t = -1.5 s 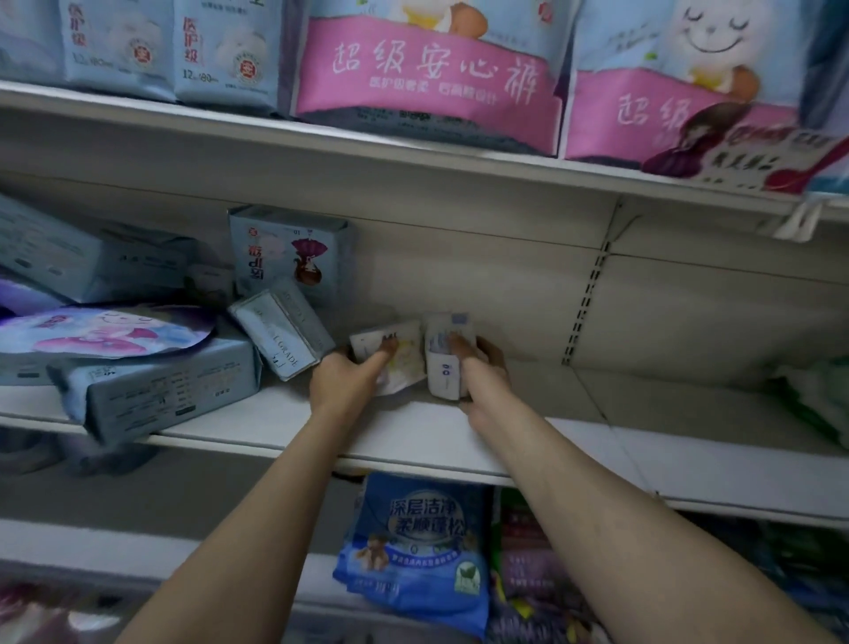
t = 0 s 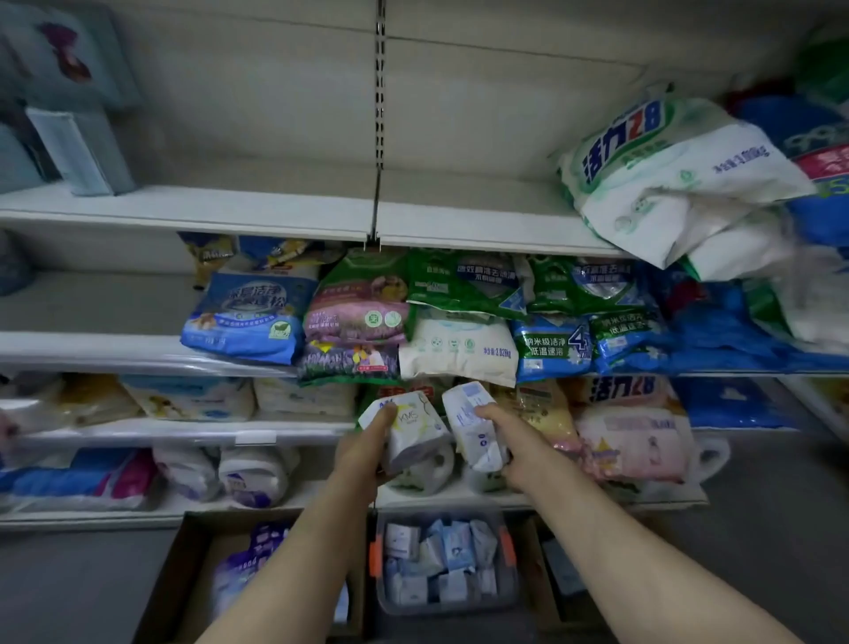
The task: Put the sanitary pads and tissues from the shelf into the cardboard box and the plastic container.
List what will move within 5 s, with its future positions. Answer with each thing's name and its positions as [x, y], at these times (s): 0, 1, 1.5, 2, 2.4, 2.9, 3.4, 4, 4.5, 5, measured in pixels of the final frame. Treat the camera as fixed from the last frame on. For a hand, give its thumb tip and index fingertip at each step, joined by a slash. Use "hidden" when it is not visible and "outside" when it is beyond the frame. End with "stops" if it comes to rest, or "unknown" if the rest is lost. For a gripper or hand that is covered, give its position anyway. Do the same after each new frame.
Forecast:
white and blue tissue pack: [474, 425] [477, 564] hidden hidden hidden hidden hidden hidden hidden hidden
light blue sanitary pad pack: [16, 162] [16, 162] [16, 162] [16, 162] [16, 162] [16, 162] outside [12, 176] [37, 176] [69, 176]
light blue medical grade pad pack: [82, 150] [82, 150] [82, 150] [82, 150] [82, 150] [82, 150] [82, 150] [99, 155] [90, 151] [108, 147]
left hand: [404, 405]/[397, 430] [426, 451]/[404, 486] [400, 427]/[384, 455] [316, 355]/[309, 379] [172, 255]/[182, 291] outside/[9, 182] outside outside outside outside
right hand: [472, 413]/[466, 415] [488, 467]/[498, 480] [451, 443]/[456, 447] [355, 371]/[361, 379] [232, 265]/[235, 280] [126, 165]/[138, 186] [76, 99]/[126, 140] [76, 94]/[89, 124] [54, 89]/[44, 119] [60, 107]/[51, 124]

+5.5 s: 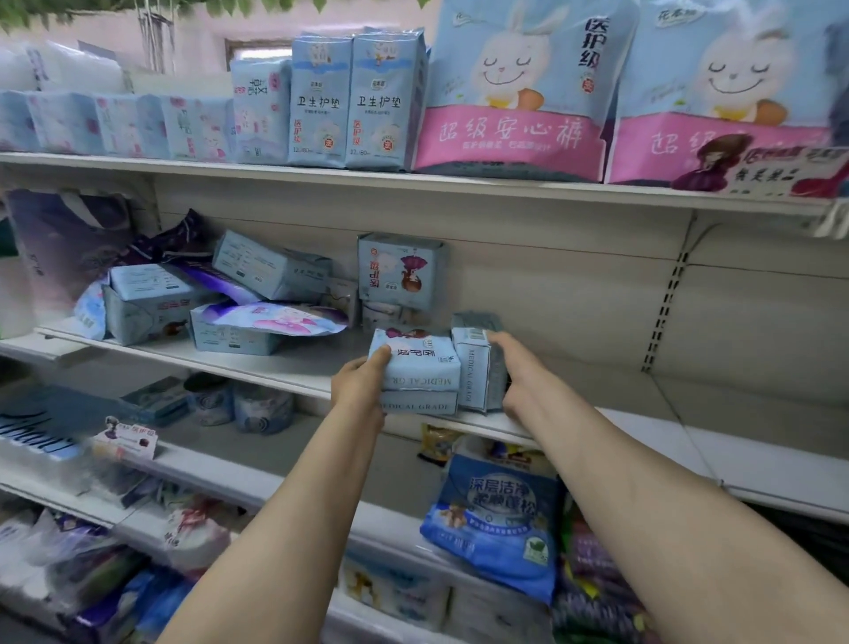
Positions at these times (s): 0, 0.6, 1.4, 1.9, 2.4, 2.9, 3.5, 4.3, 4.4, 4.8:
light blue sanitary pad pack: [418, 370] [557, 382] outside outside outside outside outside hidden hidden hidden
light blue medical grade pad pack: [479, 363] [641, 382] outside outside hidden outside outside hidden hidden hidden
left hand: [392, 347]/[382, 359] [534, 356]/[517, 364] outside outside outside outside outside outside outside outside
right hand: [478, 337]/[467, 352] [649, 359]/[632, 366] outside unknown

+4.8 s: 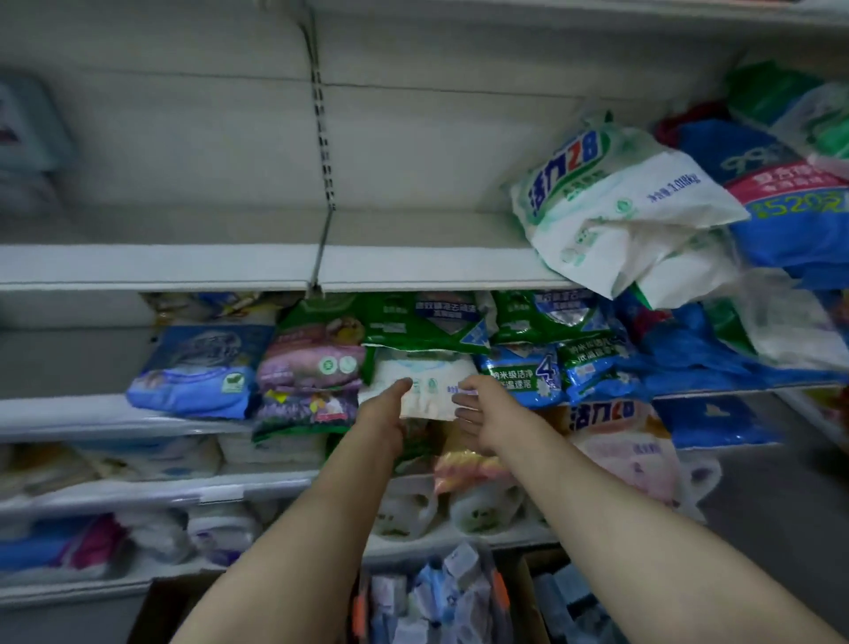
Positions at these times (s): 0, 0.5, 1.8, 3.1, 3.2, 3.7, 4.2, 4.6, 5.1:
blue pad pack with cartoon girl: [26, 122] [26, 122] [26, 122] [20, 127] [37, 131] [157, 162] [194, 181] [190, 178] [226, 195]
white tissue pack with blue print: hidden outside outside outside outside [86, 199] [129, 206] [129, 207] [157, 230]
left hand: [421, 381]/[409, 403] [218, 285]/[235, 300] outside outside outside [31, 102]/[90, 135] [67, 124]/[133, 147] [71, 118]/[143, 154] [159, 178]/[171, 191]
right hand: [455, 387]/[444, 401] [247, 278]/[234, 295] [29, 168]/[23, 184] outside/[9, 99] [27, 78]/[34, 99] [173, 122]/[153, 146] [216, 157]/[209, 167] [115, 136]/[214, 144] [192, 172]/[222, 192]

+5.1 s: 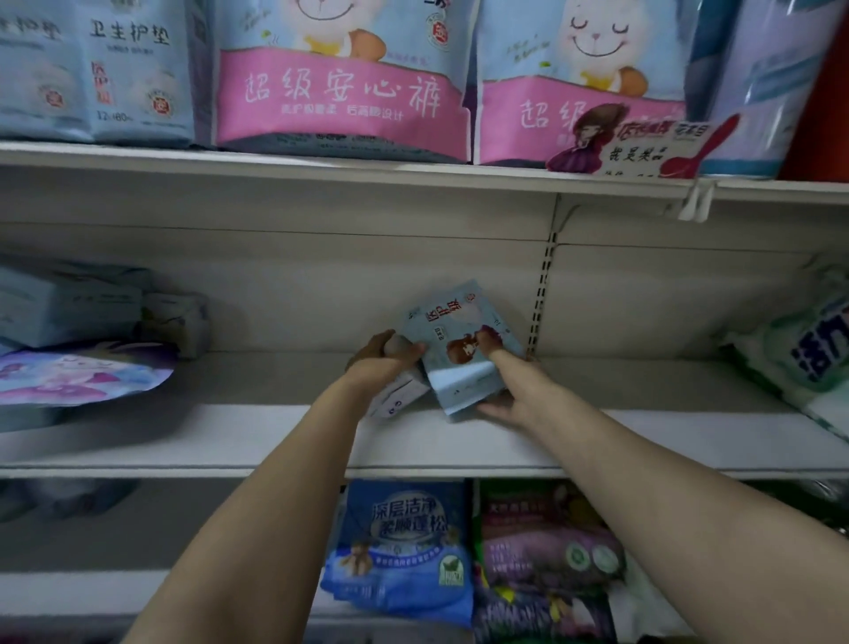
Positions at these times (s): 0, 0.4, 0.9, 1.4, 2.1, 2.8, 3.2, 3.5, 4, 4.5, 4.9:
blue pad pack with cartoon girl: [459, 348] [542, 401] [823, 474] outside outside outside outside outside outside hidden hidden
white tissue pack with blue print: [398, 388] [448, 414] [721, 506] outside outside hidden hidden hidden hidden hidden hidden
left hand: [430, 342]/[413, 346] [463, 379]/[412, 399] [663, 467]/[664, 476] outside/[842, 620] outside outside outside outside outside outside outside
right hand: [472, 339]/[484, 355] [545, 383]/[551, 399] [836, 467]/[813, 473] outside outside outside outside unknown

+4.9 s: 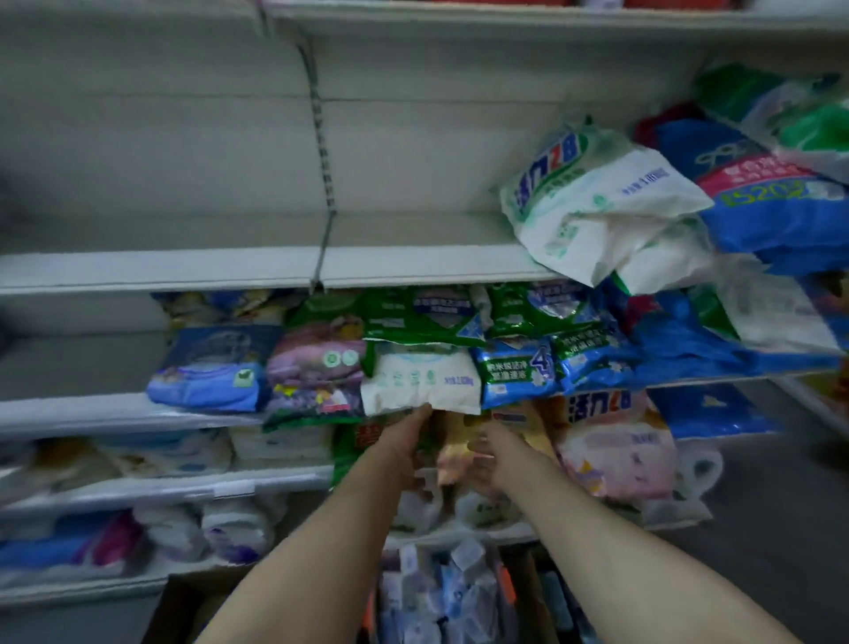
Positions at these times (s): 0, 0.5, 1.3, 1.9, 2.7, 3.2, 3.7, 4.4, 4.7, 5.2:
purple pouch with pink rabbit: outside outside outside outside outside outside [66, 319] [227, 556] [229, 578] [187, 608]
left hand: [446, 403]/[437, 435] [140, 318]/[153, 354] outside outside outside outside outside [83, 607]/[98, 598] [84, 602]/[91, 621] outside
right hand: [467, 429]/[463, 442] [204, 309]/[200, 327] outside outside outside outside [12, 338]/[5, 337] [189, 555]/[186, 557] [173, 577]/[186, 575] [31, 395]/[26, 398]

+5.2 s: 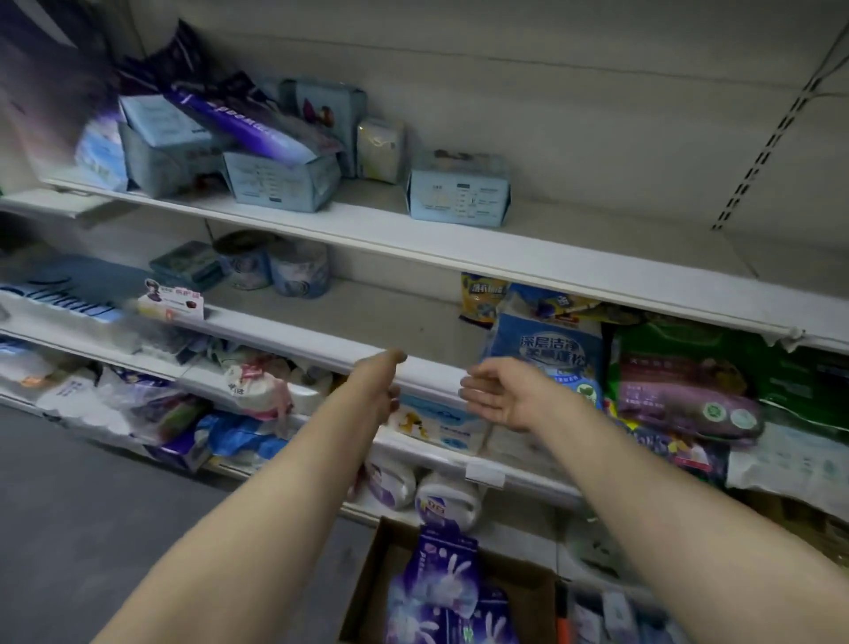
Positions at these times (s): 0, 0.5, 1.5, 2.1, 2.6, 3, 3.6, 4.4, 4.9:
blue pad pack with printed label: [458, 190] [458, 190] [419, 196] [389, 192] [414, 213] [469, 280] [541, 511] [618, 587] [616, 597]
purple wormwood pouch: [255, 124] [255, 124] [255, 124] [249, 115] [280, 163] [313, 262] [398, 495] [454, 563] [453, 571]
left hand: [409, 354]/[397, 366] [367, 175]/[373, 185] [343, 153]/[367, 169] [278, 121]/[260, 161] [326, 181]/[311, 183] [364, 276]/[354, 276] [437, 497]/[427, 490] [480, 565]/[472, 576] [573, 538]/[575, 580]
right hand: [471, 374]/[466, 376] [462, 204]/[453, 199] [442, 160]/[442, 177] [412, 160]/[406, 173] [434, 186]/[432, 202] [509, 276]/[499, 281] [583, 510]/[567, 512] [654, 576]/[639, 577] [656, 592]/[642, 592]

